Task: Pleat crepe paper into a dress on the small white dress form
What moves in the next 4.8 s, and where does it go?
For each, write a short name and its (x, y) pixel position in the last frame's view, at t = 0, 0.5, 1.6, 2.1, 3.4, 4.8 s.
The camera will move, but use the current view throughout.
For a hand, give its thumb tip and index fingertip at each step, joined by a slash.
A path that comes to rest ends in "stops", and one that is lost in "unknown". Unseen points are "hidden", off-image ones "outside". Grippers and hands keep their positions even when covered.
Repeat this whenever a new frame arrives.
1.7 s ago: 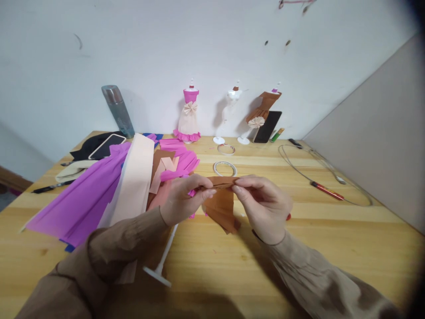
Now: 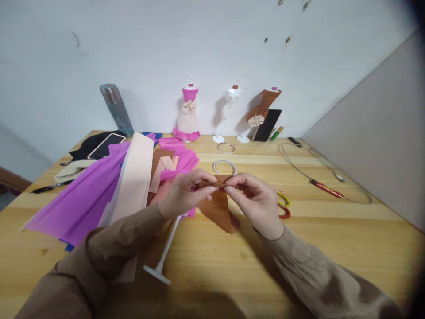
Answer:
small piece of brown crepe paper: (218, 201) (220, 202) (223, 208) stops
left hand: (216, 191)/(215, 184) (219, 194)/(212, 192) (219, 197)/(213, 197) (216, 195)/(212, 196) (215, 192)/(210, 192) (210, 192)/(217, 192)
right hand: (225, 187)/(226, 190) (229, 192)/(229, 192) (228, 197)/(234, 199) (231, 197)/(232, 199) (230, 196)/(233, 197) (229, 194)/(232, 194)

